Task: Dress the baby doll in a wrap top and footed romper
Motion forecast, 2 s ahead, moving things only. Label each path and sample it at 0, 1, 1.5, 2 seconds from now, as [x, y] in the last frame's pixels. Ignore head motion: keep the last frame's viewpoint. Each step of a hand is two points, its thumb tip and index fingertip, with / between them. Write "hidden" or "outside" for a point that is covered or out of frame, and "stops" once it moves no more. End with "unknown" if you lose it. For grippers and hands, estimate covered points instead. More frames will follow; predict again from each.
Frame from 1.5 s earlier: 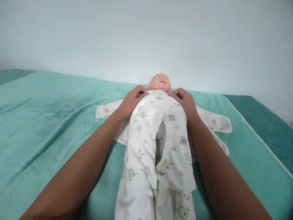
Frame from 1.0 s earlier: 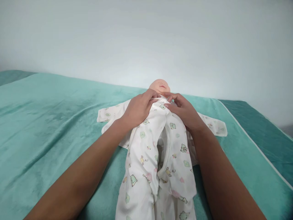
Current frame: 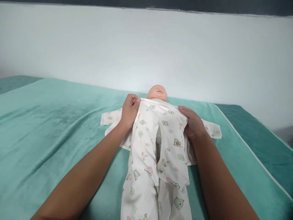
left hand: [140, 99]/[138, 101] [145, 104]/[150, 103] [142, 123]/[145, 109] [133, 122]/[136, 122]
right hand: [179, 106]/[183, 113] [171, 108]/[174, 115] [175, 128]/[174, 123] [171, 133]/[165, 125]

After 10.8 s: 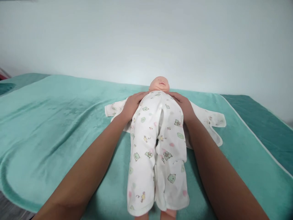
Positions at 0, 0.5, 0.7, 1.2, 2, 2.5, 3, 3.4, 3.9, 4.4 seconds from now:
white printed baby pants: [157, 145] [156, 141] [157, 145] [158, 146] [156, 154] [158, 161] [158, 160] [158, 156] [156, 150] [158, 144]
left hand: [146, 101]/[153, 94] [138, 126]/[143, 117] [128, 145]/[134, 140] [128, 203]/[130, 198] [116, 214]/[123, 211] outside outside outside [120, 173]/[126, 161] [142, 136]/[144, 131]
right hand: [171, 97]/[165, 94] [181, 127]/[177, 116] [189, 150]/[188, 140] [156, 204]/[147, 208] outside/[183, 209] outside outside outside [187, 172]/[179, 156] [176, 142]/[172, 138]

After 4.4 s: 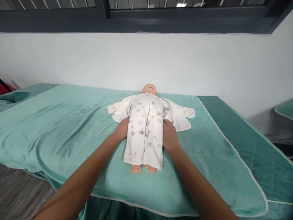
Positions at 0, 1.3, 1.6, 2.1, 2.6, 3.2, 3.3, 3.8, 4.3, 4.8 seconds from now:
white printed baby top: [169, 111] [168, 114] [168, 113] [167, 115] [152, 105] [152, 105] [151, 105] [144, 105] [144, 108] [144, 109]
left hand: [136, 124]/[138, 122] [130, 127]/[130, 132] [128, 128]/[128, 133] [114, 120]/[116, 118] [117, 115]/[114, 115] [114, 112]/[113, 113] [115, 112]/[114, 113] [134, 109]/[140, 104] [139, 120]/[144, 115] [134, 123]/[137, 126]
right hand: [159, 127]/[157, 125] [162, 136]/[161, 139] [161, 136]/[161, 140] [182, 123]/[188, 124] [150, 119]/[148, 120] [154, 107]/[156, 114] [152, 99]/[153, 102] [146, 98]/[143, 94] [149, 101]/[141, 102] [145, 98]/[146, 100]

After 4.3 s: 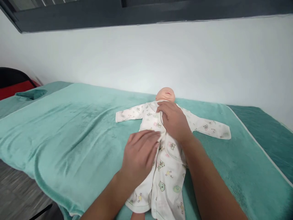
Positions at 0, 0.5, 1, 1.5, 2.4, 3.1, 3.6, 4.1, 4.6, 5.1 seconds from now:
white printed baby top: [159, 122] [160, 125] [163, 125] [164, 126] [165, 125] [164, 125] stops
left hand: [153, 143]/[161, 136] [145, 145]/[150, 149] [158, 102]/[162, 102] [165, 101]/[166, 103] [165, 99]/[166, 99] [167, 99]/[167, 101] [165, 103]/[167, 100] [163, 101]/[167, 100] [158, 109]/[166, 106] [163, 110]/[167, 109]
right hand: [167, 114]/[157, 113] [162, 109]/[163, 112] [171, 108]/[170, 104] [170, 106]/[174, 109] [170, 99]/[170, 99] [164, 104]/[166, 102] [164, 106]/[162, 103] [171, 105]/[168, 104] [167, 115]/[166, 107] [167, 113]/[170, 114]

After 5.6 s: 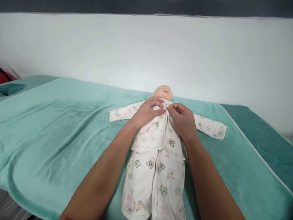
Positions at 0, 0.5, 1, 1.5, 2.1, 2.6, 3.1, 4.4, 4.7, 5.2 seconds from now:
left hand: [165, 110]/[163, 111] [164, 108]/[164, 112] [162, 110]/[163, 115] [160, 113]/[162, 116] [163, 115]/[162, 120] [163, 123]/[161, 125] [166, 124]/[165, 126] [164, 124]/[164, 129] stops
right hand: [169, 108]/[168, 110] [164, 110]/[166, 110] [162, 116]/[164, 111] [161, 118]/[165, 110] [165, 122]/[173, 130] [169, 126]/[175, 132] [168, 119]/[170, 126] [167, 117]/[171, 124] [166, 117]/[170, 125] [166, 122]/[173, 128]

